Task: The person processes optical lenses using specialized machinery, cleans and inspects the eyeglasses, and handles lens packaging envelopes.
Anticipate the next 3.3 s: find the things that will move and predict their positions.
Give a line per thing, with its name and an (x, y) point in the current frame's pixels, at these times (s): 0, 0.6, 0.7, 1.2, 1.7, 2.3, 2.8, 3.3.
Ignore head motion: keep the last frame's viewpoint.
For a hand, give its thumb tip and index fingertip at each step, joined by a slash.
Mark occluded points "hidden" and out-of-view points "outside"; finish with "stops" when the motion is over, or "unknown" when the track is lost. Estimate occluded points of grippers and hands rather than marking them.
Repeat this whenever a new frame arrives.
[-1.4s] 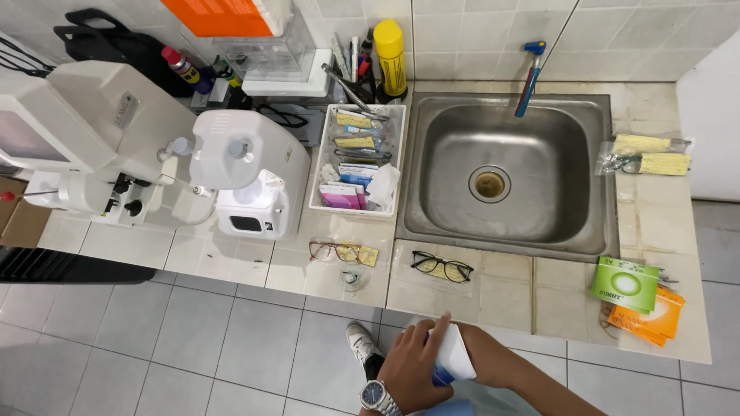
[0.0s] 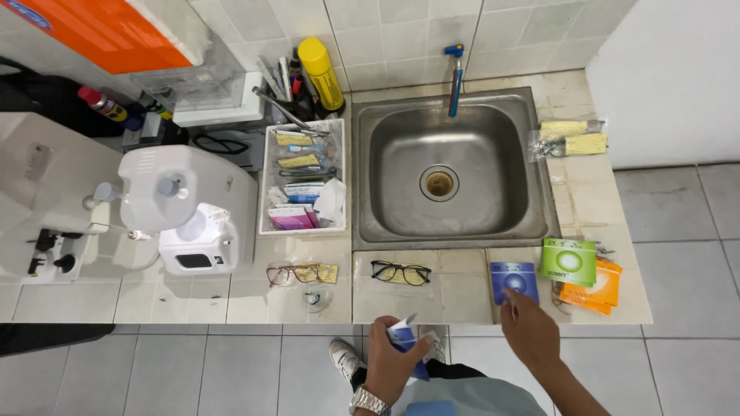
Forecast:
blue lens envelope: (407, 346) (418, 362) (414, 367) (351, 377) (457, 314) (513, 288) hidden hidden
left hand: (431, 338)/(399, 324) (428, 389)/(407, 324) (425, 393)/(401, 329) (355, 360)/(339, 358) (424, 323)/(416, 323) (312, 407)/(311, 414) (195, 319)/(200, 308) (182, 302)/(174, 294)
right hand: (506, 305)/(505, 289) (426, 376)/(419, 359) (418, 370)/(416, 362) (388, 298)/(386, 299) (477, 323)/(473, 323) (448, 320)/(438, 306) (271, 321)/(278, 309) (242, 300)/(258, 287)

